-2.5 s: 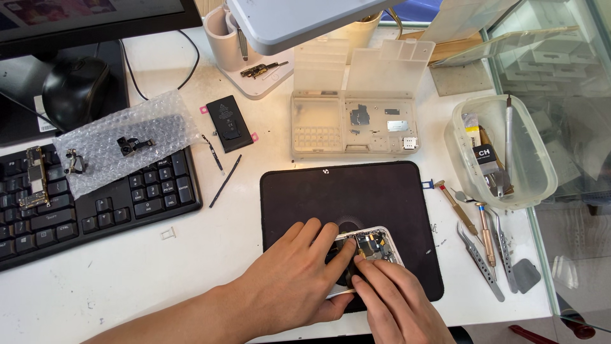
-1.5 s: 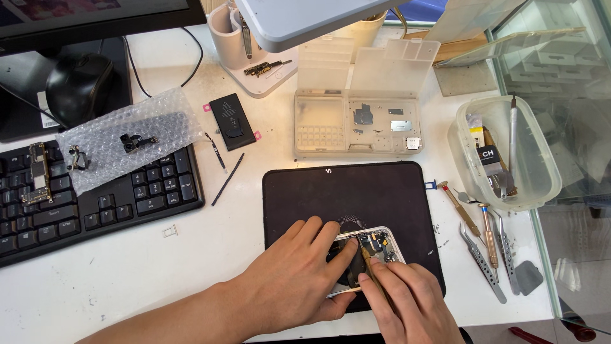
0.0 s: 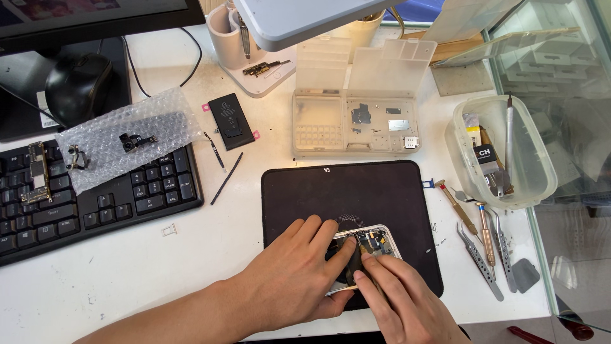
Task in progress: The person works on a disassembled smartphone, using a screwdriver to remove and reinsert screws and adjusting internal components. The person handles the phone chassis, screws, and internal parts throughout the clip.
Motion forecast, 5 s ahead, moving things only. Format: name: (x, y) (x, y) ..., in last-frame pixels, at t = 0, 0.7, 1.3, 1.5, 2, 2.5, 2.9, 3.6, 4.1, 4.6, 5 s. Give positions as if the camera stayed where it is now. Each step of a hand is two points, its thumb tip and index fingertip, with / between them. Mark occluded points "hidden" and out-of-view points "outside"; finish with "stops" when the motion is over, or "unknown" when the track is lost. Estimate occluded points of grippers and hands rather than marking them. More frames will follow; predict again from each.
opened white smartphone chassis: (351, 262) (353, 262) (353, 261) (355, 260) (356, 256) (358, 248) (358, 252) stops
right hand: (370, 293)/(363, 268) (368, 285)/(366, 269) (362, 296)/(365, 270) (365, 286)/(366, 275) (362, 287)/(358, 279) (374, 288)/(367, 278) (366, 279)/(359, 271) (367, 281)/(362, 270) (371, 279)/(372, 268) (368, 294)/(362, 278) (370, 291)/(364, 268)

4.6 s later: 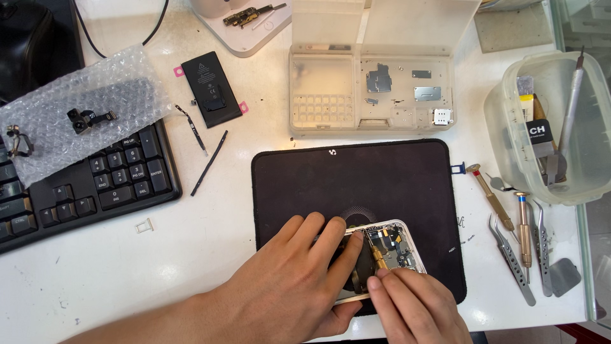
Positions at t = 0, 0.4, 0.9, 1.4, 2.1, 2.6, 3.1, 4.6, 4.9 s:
right hand: (375, 297)/(369, 282) (377, 296)/(372, 273) (380, 290)/(378, 278) (372, 297)/(362, 280) (365, 301)/(353, 281) (375, 290)/(366, 278) (376, 288)/(377, 269) stops

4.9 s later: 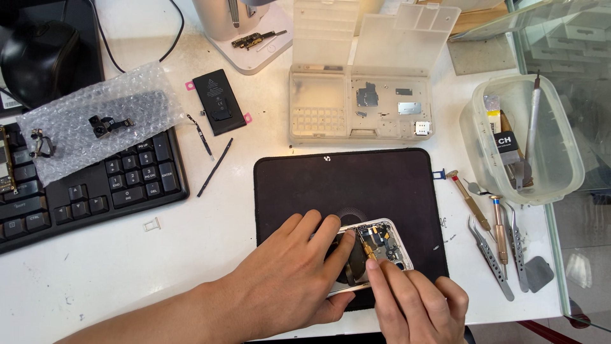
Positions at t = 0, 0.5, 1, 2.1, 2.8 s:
opened white smartphone chassis: (355, 256) (355, 256) (353, 256) (341, 247) (336, 244)
gold precision screwdriver: (377, 268) (378, 268) (375, 267) (434, 173) (405, 206)
left hand: (351, 301)/(342, 237) (351, 301)/(342, 237) (350, 299)/(340, 237) (314, 274)/(351, 214) (326, 277)/(348, 214)
right hand: (376, 286)/(375, 266) (376, 284)/(376, 266) (378, 287)/(374, 275) (448, 152)/(414, 127) (381, 217)/(370, 210)

